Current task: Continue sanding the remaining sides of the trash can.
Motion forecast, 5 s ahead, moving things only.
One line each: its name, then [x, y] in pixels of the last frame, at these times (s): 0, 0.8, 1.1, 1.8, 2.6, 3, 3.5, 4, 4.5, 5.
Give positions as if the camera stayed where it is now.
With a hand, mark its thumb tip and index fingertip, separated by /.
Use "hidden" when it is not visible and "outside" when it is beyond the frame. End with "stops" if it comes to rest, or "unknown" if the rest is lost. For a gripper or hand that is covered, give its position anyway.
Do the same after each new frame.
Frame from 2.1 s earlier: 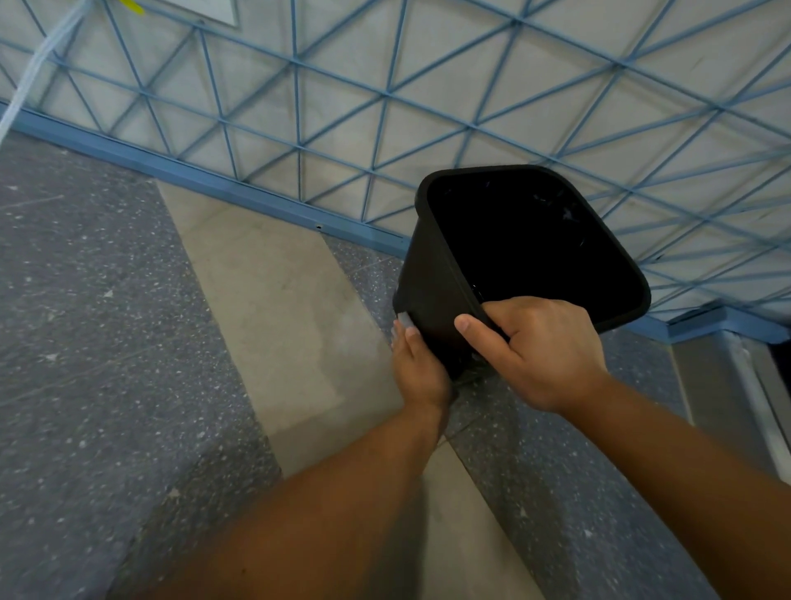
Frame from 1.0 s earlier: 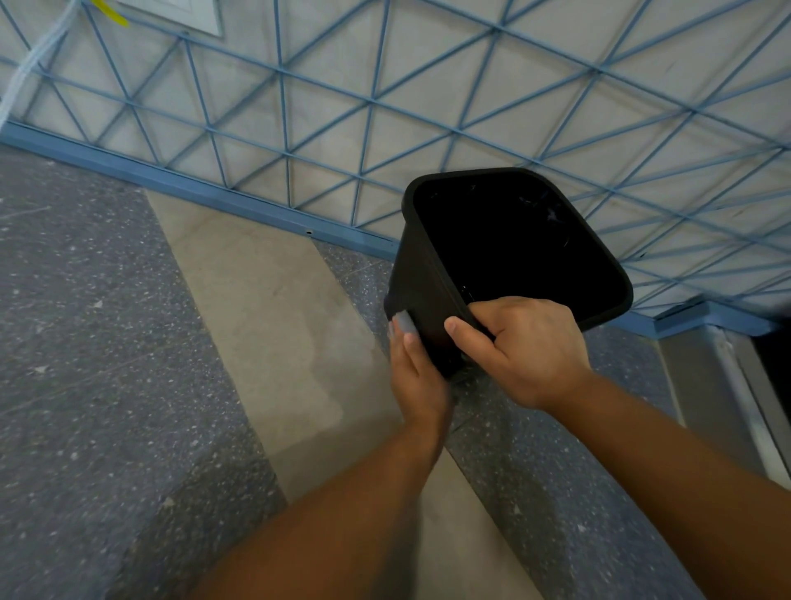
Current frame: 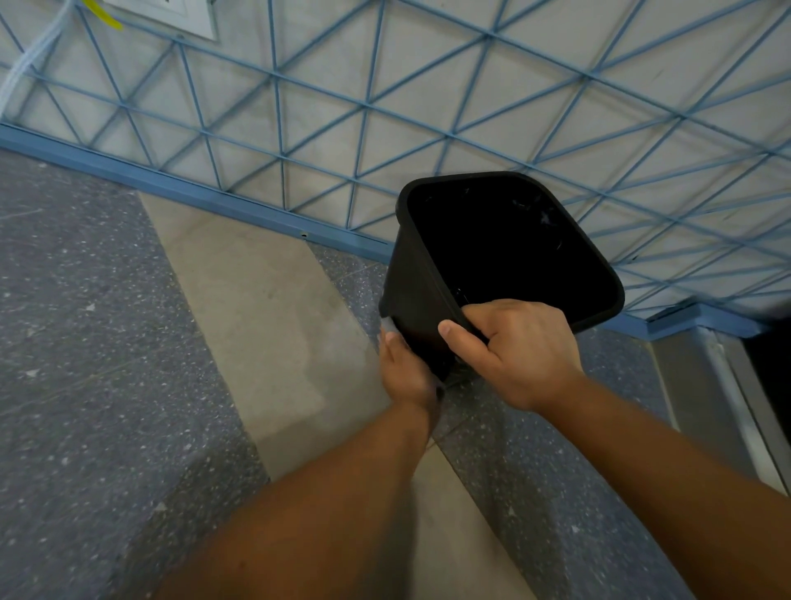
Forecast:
gray sandpaper sheet: [389, 327] [418, 318] [409, 308] [402, 268] [393, 324] [391, 301] [394, 302] [394, 310] [389, 341] [397, 288]
left hand: [388, 331]/[395, 320] [431, 312]/[405, 302] [417, 303]/[401, 293] [385, 237]/[402, 241] [372, 269]/[392, 276] [373, 273]/[390, 278] [371, 268]/[389, 272] [373, 273]/[390, 278] [362, 308]/[377, 316] [383, 254]/[400, 253]

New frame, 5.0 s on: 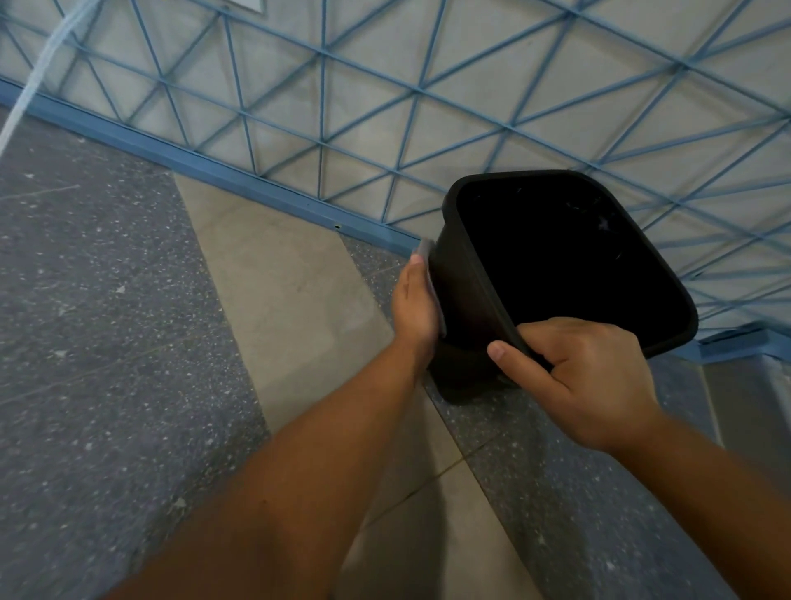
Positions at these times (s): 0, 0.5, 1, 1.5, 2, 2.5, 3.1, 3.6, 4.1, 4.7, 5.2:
black plastic trash can: [546, 275] [543, 279] [566, 300] [562, 309] [567, 311] [561, 294] [559, 280] [553, 280] stops
gray sandpaper sheet: [434, 291] [430, 352] [409, 343] [401, 334] [404, 305] [471, 309] [434, 241] [439, 288] [438, 262] [434, 246] [431, 233]
left hand: [422, 254]/[439, 252] [432, 352]/[424, 335] [397, 329]/[406, 322] [383, 300]/[392, 289] [390, 286]/[408, 288] [446, 259]/[424, 235] [432, 238]/[428, 237] [427, 260]/[426, 247] [435, 267]/[421, 247] [436, 253]/[428, 232] [430, 248]/[431, 235]
right hand: [500, 340]/[534, 379] [500, 341]/[543, 378] [485, 323]/[529, 364] [505, 286]/[498, 287] [570, 373]/[602, 388] [501, 323]/[508, 339] [492, 315]/[507, 333] [490, 317]/[507, 335] [490, 315]/[512, 334] [485, 316]/[503, 325] [485, 315]/[500, 327]

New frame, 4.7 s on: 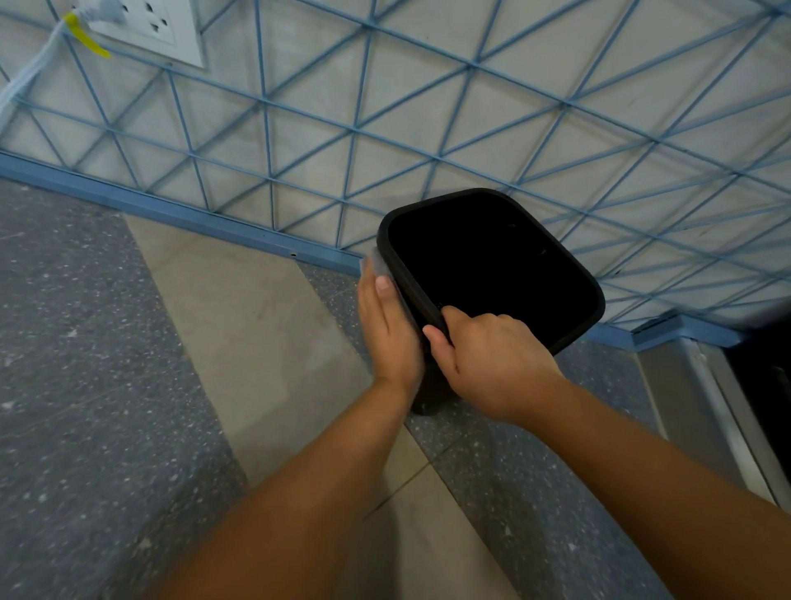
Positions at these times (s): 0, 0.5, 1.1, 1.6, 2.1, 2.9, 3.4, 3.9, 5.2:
gray sandpaper sheet: [379, 266] [376, 255] [376, 250] [378, 248] [379, 257] [377, 263] [394, 289] [393, 278] [389, 262]
left hand: [380, 272]/[375, 254] [375, 268]/[378, 256] [380, 264]/[375, 246] [372, 261]/[390, 256] [367, 261]/[394, 264] [367, 264]/[396, 269] [370, 255]/[397, 255] [373, 252]/[397, 246] [374, 259]/[397, 258]
right hand: [424, 323]/[443, 330] [424, 323]/[441, 332] [424, 323]/[442, 334] [424, 323]/[443, 337] [427, 324]/[448, 341] [425, 326]/[452, 347] [425, 325]/[454, 350] [426, 326]/[449, 351] [426, 318]/[449, 344]

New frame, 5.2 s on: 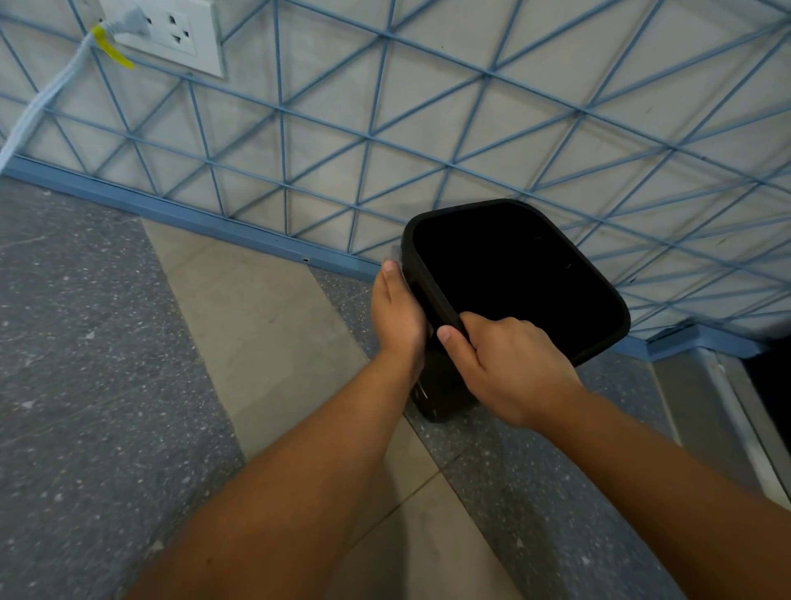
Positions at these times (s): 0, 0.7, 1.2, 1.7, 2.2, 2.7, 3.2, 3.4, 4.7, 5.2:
black plastic trash can: [499, 297] [489, 293] [492, 295] [487, 293] [484, 292] stops
gray sandpaper sheet: [402, 268] [384, 248] [420, 320] [403, 312] [379, 250] [381, 254] [400, 300] [383, 252] [389, 321] [373, 305]
left hand: [387, 265]/[409, 265] [380, 257]/[406, 254] [381, 256]/[410, 260] [374, 265]/[401, 273] [376, 264]/[404, 262] [376, 259]/[404, 267] [371, 264]/[400, 272] [380, 263]/[397, 259] [367, 303]/[382, 295] [368, 314]/[379, 309]
right hand: [440, 325]/[462, 352] [440, 338]/[465, 356] [441, 336]/[465, 355] [441, 341]/[462, 358] [440, 341]/[462, 359] [439, 341]/[464, 358] [433, 338]/[458, 353] [435, 337]/[458, 351] [440, 342]/[454, 355] [440, 341]/[453, 355]

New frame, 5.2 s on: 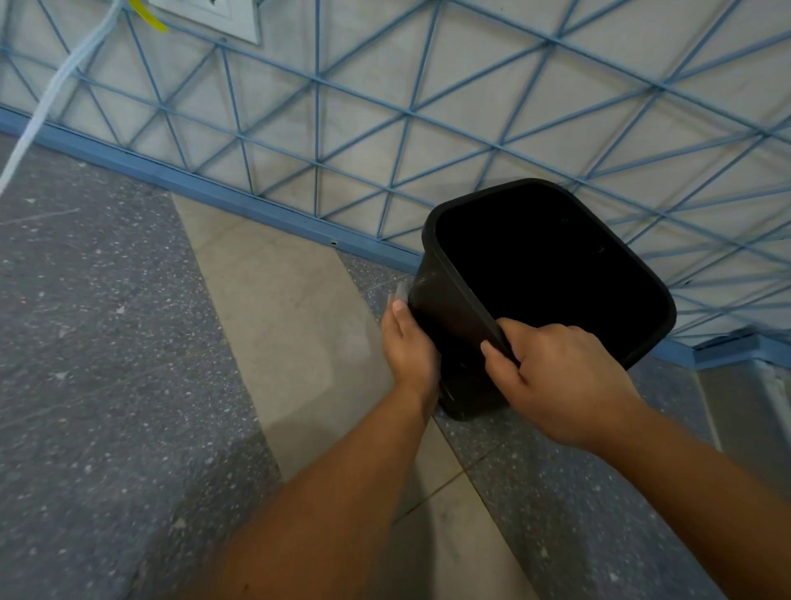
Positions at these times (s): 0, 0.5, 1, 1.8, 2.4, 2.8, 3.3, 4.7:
gray sandpaper sheet: [403, 294] [421, 261] [410, 315] [411, 249] [408, 253] [412, 258] [402, 269] [397, 293]
left hand: [397, 304]/[408, 299] [403, 261]/[418, 250] [396, 292]/[409, 286] [405, 251]/[422, 251] [420, 273]/[414, 239] [415, 277]/[407, 250] [405, 282]/[396, 258] [397, 298]/[405, 295]
right hand: [481, 341]/[492, 356] [478, 343]/[498, 364] [476, 347]/[498, 369] [474, 343]/[503, 367] [474, 344]/[504, 371] [475, 344]/[503, 369] [475, 344]/[505, 372] [470, 345]/[479, 353]

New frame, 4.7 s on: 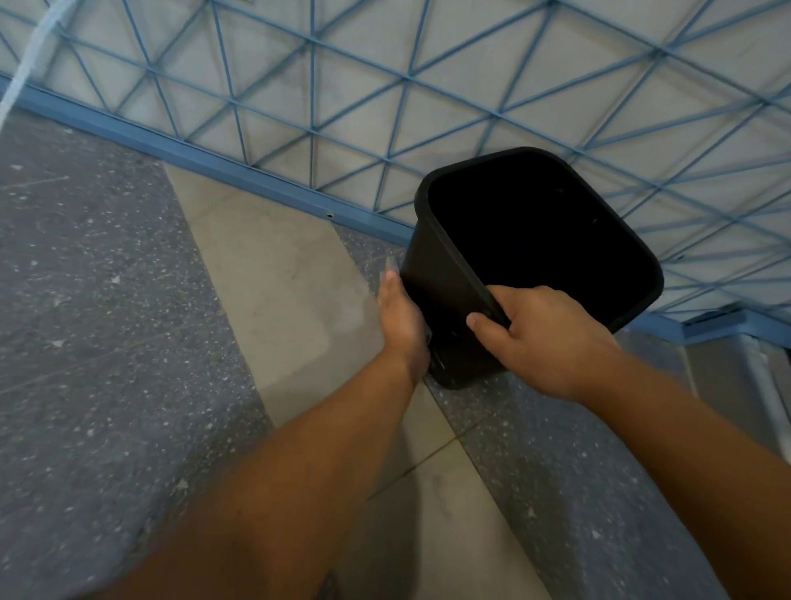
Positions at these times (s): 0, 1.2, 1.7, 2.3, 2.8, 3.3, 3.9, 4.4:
gray sandpaper sheet: [393, 267] [404, 303] [410, 311] [413, 309] [415, 315] [405, 318] [416, 353] [389, 243]
left hand: [393, 271]/[401, 270] [374, 273]/[384, 274] [392, 287]/[395, 279] [389, 282]/[393, 271] [385, 267]/[391, 263] [385, 279]/[399, 280] [385, 312]/[401, 326] [388, 236]/[388, 238]
right hand: [465, 311]/[474, 320] [447, 306]/[474, 327] [441, 300]/[482, 330] [440, 304]/[478, 332] [441, 301]/[482, 332] [441, 296]/[487, 328] [442, 294]/[488, 327] [443, 296]/[477, 332]

